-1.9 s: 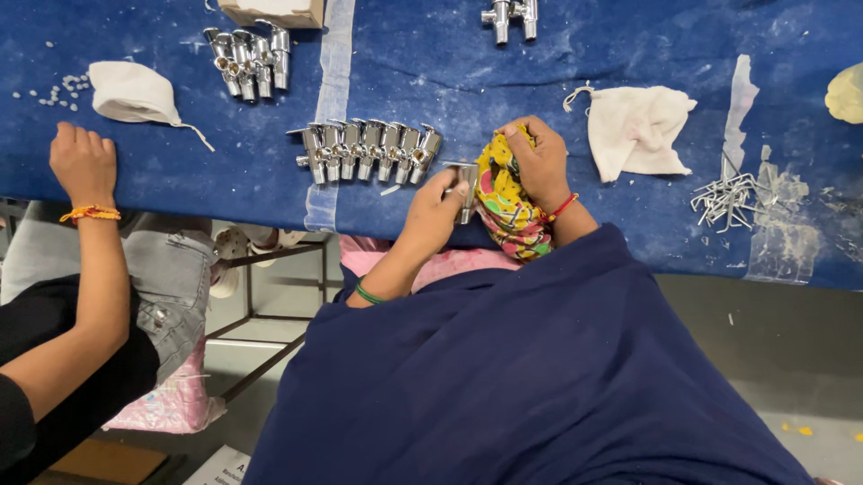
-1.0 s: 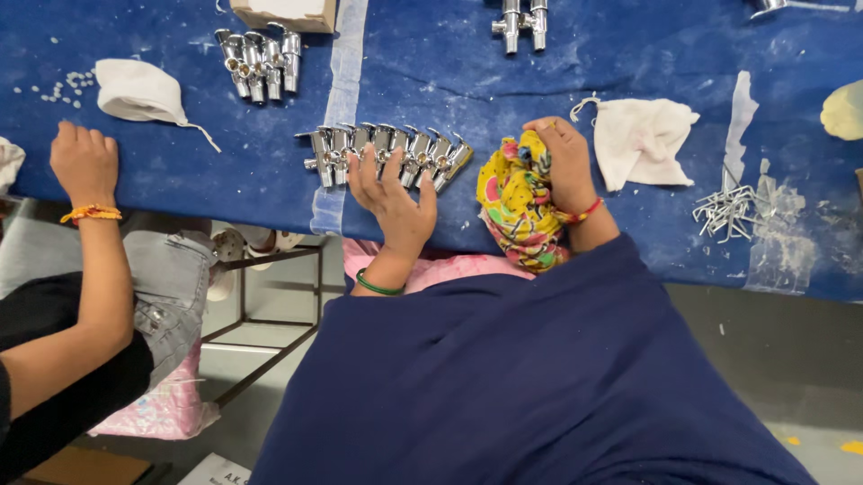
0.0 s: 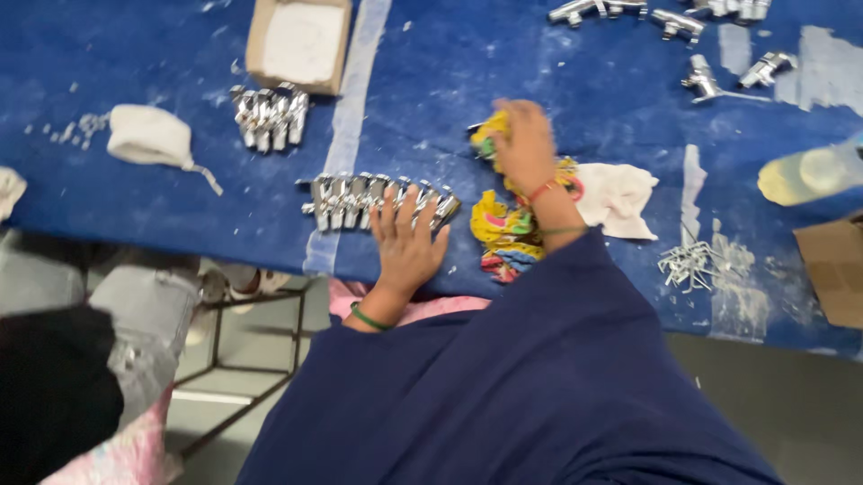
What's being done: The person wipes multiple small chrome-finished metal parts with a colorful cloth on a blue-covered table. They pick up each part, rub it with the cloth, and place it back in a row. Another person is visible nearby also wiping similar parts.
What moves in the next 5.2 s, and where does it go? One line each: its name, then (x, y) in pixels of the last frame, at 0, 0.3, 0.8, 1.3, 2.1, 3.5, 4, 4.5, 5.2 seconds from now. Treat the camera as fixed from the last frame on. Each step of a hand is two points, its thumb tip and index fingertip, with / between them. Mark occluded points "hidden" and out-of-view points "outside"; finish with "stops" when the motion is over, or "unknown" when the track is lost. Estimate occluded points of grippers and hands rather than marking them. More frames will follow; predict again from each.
yellow multicolored patterned cloth: (515, 216) (528, 215) (521, 202) (518, 221) (532, 241) (531, 256) (527, 256) (527, 261) (536, 254)
chrome angle valve: (532, 110) (532, 110) (504, 184) (480, 247) (476, 242) (465, 265) (455, 258) (457, 233) hidden
chrome angle valve: (481, 136) (489, 155) stops
left hand: (445, 224)/(432, 200) (441, 221)/(428, 194) (437, 219)/(425, 195) (486, 206)/(497, 214) (459, 225)/(481, 195) (426, 234)/(482, 208) (421, 234)/(470, 214) (430, 217)/(476, 226) (514, 299)/(514, 281)
right hand: (490, 134)/(505, 104) (568, 127)/(579, 102) (509, 129)/(514, 112) (521, 210)/(518, 166) (490, 219)/(478, 229) (477, 249)/(471, 262) (466, 261)/(475, 279) (476, 265)/(462, 253) (485, 254)/(475, 238)

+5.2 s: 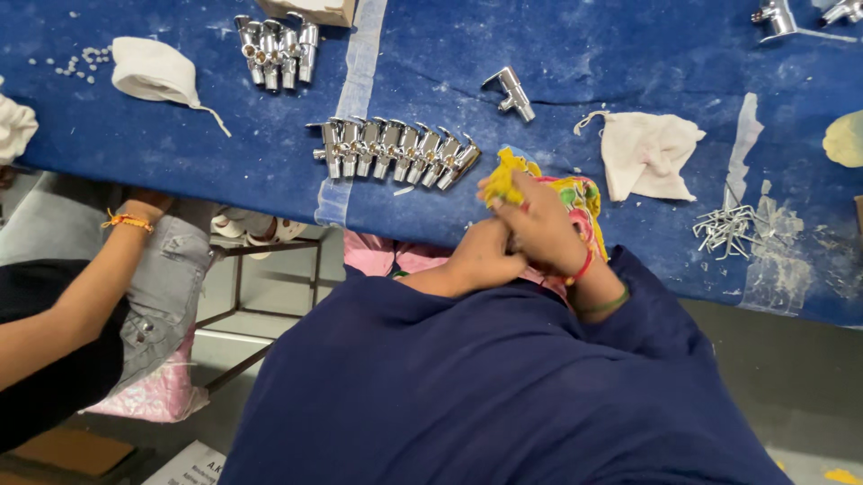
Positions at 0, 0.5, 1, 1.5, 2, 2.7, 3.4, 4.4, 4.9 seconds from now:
yellow multicolored patterned cloth: (553, 205) (543, 196) (543, 189) (542, 186) (541, 187) (538, 187) (548, 186) (541, 185) (537, 166)
chrome angle valve: hidden hidden hidden (507, 232) (470, 222) (471, 174) (510, 198) (478, 166) (469, 165)
left hand: (526, 252)/(527, 234) (533, 260)/(535, 232) (522, 253)/(532, 231) (532, 247)/(544, 219) (433, 172)/(480, 221) (450, 174)/(467, 156) (496, 219)/(487, 198) (473, 186)/(474, 172) (450, 168)/(444, 150)
right hand: (497, 203)/(487, 185) (462, 250)/(443, 238) (453, 245)/(441, 235) (523, 148)/(519, 151) (527, 145)/(521, 147) (525, 144)/(519, 145) (531, 139)/(523, 144) (544, 134)/(526, 141) (570, 42)/(561, 48)

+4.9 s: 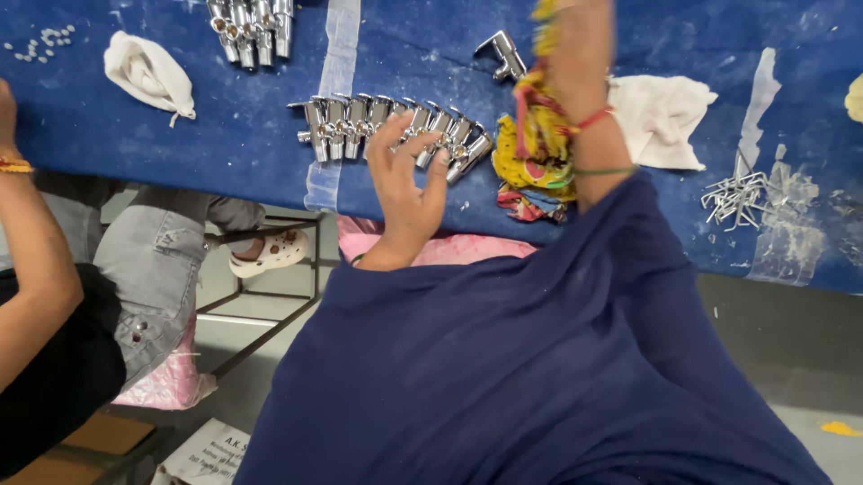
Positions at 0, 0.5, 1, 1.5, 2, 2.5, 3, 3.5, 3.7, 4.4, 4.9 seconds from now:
yellow multicolored patterned cloth: (534, 145) (521, 152) (563, 181) (561, 176) (571, 157) (569, 165) (577, 133) (563, 172) (564, 164) (536, 194) (539, 195)
chrome angle valve: (508, 55) (508, 81) (504, 108) (499, 134) (495, 158) (469, 162) (490, 158) (482, 159) (478, 159) (490, 161) (493, 161)
left hand: (442, 153)/(434, 135) (474, 148)/(452, 109) (479, 107)/(523, 86) (491, 120)/(515, 88) (524, 133)/(525, 112) (479, 128)/(486, 98) (457, 118)/(501, 90) (474, 127)/(485, 97) (492, 134)/(499, 98) (475, 156)/(504, 102) (456, 131)/(498, 97)
right hand: (566, 9)/(557, 16) (507, 65)/(507, 39) (507, 173)/(493, 133) (499, 162)/(499, 126) (532, 127)/(520, 133) (508, 140)/(504, 125) (636, 72)/(584, 61) (503, 156)/(502, 126) (517, 134)/(508, 121) (534, 132)/(506, 137) (510, 170)/(500, 159)

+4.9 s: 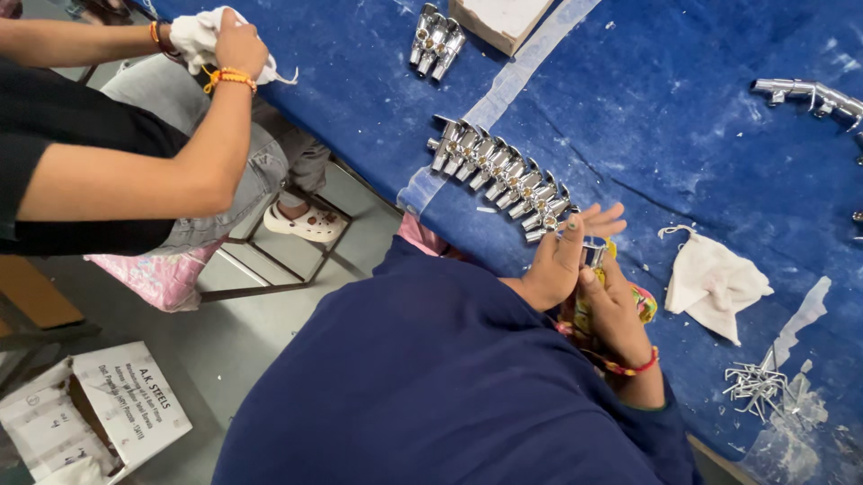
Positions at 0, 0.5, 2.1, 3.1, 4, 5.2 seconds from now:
yellow multicolored patterned cloth: (600, 303) (620, 297) (671, 299) (651, 288) (651, 292) (678, 299)
chrome angle valve: (591, 255) (578, 249) hidden hidden (546, 280) (569, 264)
left hand: (570, 218)/(610, 211) (555, 202)/(608, 225) (576, 328)/(592, 315) (553, 319)/(569, 300) (567, 240)/(582, 273) (555, 260)/(564, 242)
right hand: (588, 271)/(579, 258) (582, 263)/(579, 268) (594, 284)/(596, 259) (567, 281)/(570, 257) (663, 277)/(683, 271) (727, 300)/(756, 297)

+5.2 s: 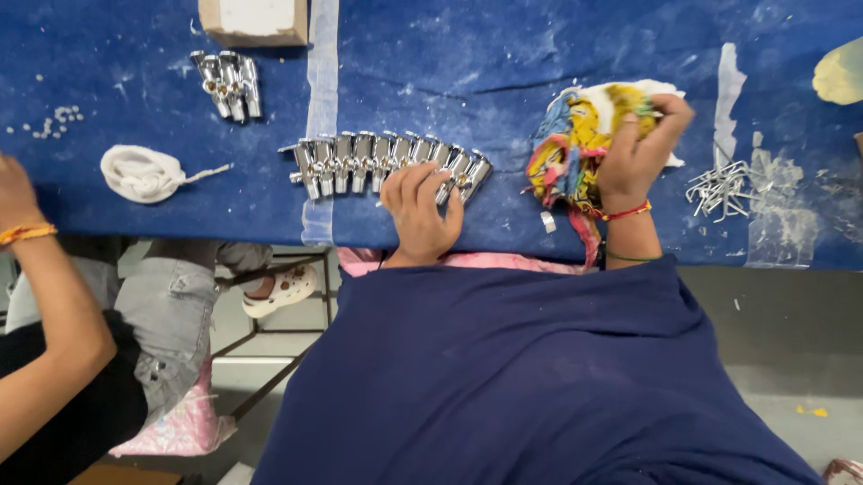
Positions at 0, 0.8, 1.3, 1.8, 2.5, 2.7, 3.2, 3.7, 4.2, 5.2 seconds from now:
chrome angle valve: hidden outside outside (506, 57) stops
chrome angle valve: hidden outside outside (511, 7) (504, 0) outside (501, 61) (473, 60) stops
chrome angle valve: hidden outside outside outside outside outside outside outside (681, 9) (503, 45)
left hand: (455, 191)/(447, 173) (469, 202)/(434, 159) (464, 204)/(432, 164) (468, 201)/(440, 161) (474, 202)/(450, 161) (474, 202)/(450, 161) (474, 198)/(449, 157) (469, 198)/(441, 158) stops
right hand: (631, 111)/(654, 91) outside outside outside (515, 6)/(531, 8) outside (510, 58)/(519, 51) outside (668, 21)/(669, 20) (484, 74)/(478, 70)

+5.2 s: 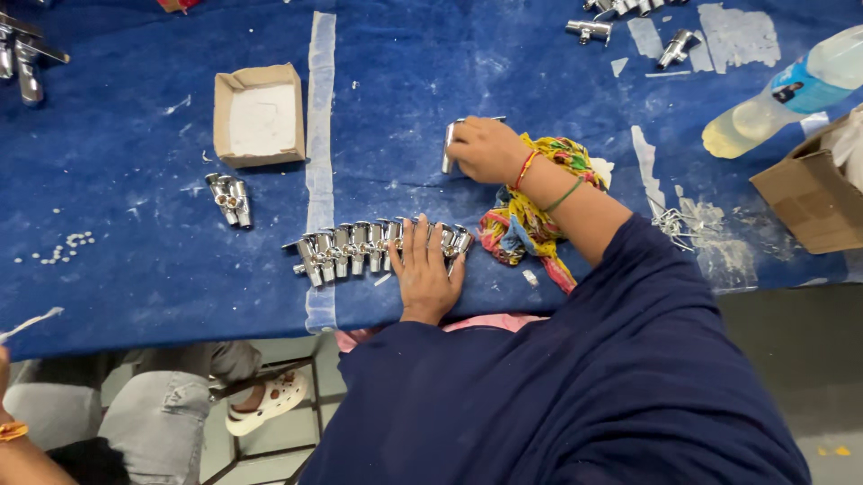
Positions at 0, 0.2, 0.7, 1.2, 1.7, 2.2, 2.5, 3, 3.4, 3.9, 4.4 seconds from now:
chrome angle valve: (589, 30) (589, 30) (585, 18) (554, 83) (558, 92) (452, 145) (485, 133) (489, 142) stops
chrome angle valve: (676, 48) (676, 48) (676, 48) (676, 48) (676, 48) (676, 48) (676, 48) (676, 48) (664, 46) (635, 59) (585, 98)
right hand: (462, 157)/(457, 155) (472, 155)/(466, 154) (576, 45)/(596, 13) (563, 83)/(551, 72) (562, 95)/(553, 83) (451, 135)/(444, 128) (453, 150)/(447, 146) (628, 54)/(676, 26) (637, 70)/(659, 53) (608, 72)/(637, 52) (566, 103)/(588, 86)

